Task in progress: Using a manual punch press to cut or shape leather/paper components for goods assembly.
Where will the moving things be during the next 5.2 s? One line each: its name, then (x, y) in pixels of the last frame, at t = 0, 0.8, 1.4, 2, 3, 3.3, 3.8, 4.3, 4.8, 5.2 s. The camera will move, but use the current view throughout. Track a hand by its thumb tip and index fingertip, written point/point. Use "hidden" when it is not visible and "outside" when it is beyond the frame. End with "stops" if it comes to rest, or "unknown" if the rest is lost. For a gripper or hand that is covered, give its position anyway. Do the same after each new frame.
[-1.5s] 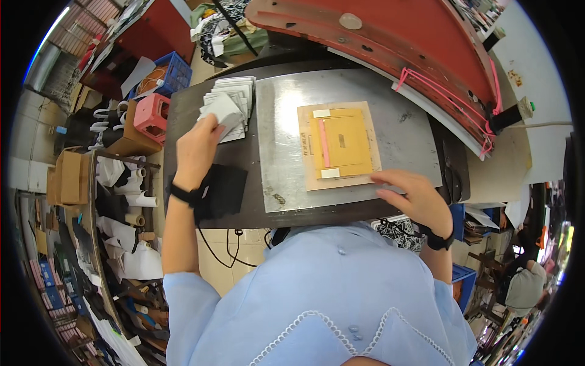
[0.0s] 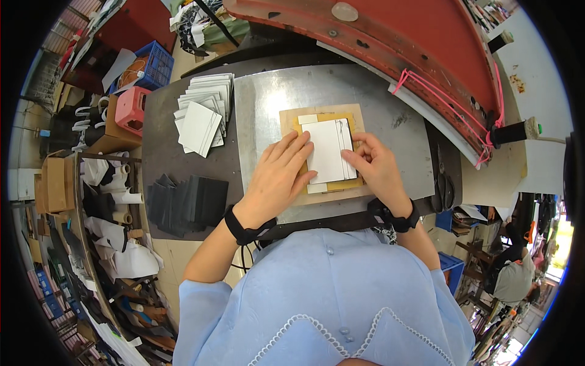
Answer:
white rectangular card piece: (328, 151) (331, 152) (331, 150) (327, 150) (329, 151) (330, 151) (334, 156) (324, 197) stops
red swing head of the punch press: (407, 42) (407, 42) (407, 42) (407, 42) (407, 42) (407, 42) (407, 42) (410, 38) (411, 51) (403, 140)
left hand: (311, 174)/(310, 145) (317, 176)/(324, 149) (315, 173)/(323, 148) (312, 174)/(319, 147) (317, 173)/(324, 147) (318, 173)/(325, 145) (318, 172)/(324, 145) (271, 176)/(271, 158) (349, 258)/(357, 244) (414, 297)/(453, 235)
right hand: (345, 154)/(350, 142) (346, 155)/(352, 142) (346, 164)/(346, 146) (344, 167)/(345, 146) (343, 170)/(334, 148) (343, 170)/(335, 145) (352, 188)/(342, 171) (511, 115)/(516, 113) (491, 156)/(506, 144) (545, 165)/(545, 146)

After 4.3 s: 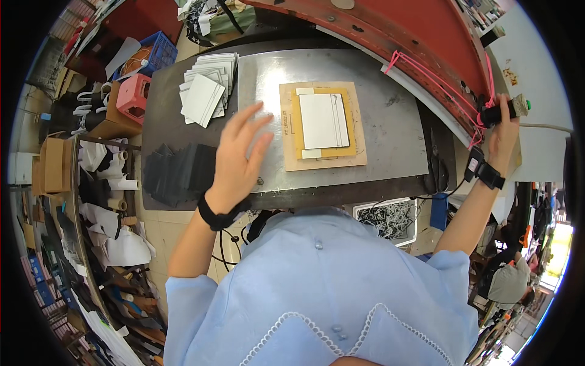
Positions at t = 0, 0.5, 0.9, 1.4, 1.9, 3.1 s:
red swing head of the punch press: (404, 29) (402, 36) (383, 78) (347, 88) (338, 93) (407, 55)
left hand: (268, 137)/(269, 121) (344, 217)/(351, 202) (414, 254)/(446, 163) (188, 225)/(245, 186) (208, 218)/(247, 186) (316, 145)/(319, 124)
right hand: (502, 99)/(507, 99) (482, 132)/(497, 122) (536, 140)/(536, 125) (524, 140)/(512, 112) (503, 145)/(490, 138) (500, 145)/(505, 132)

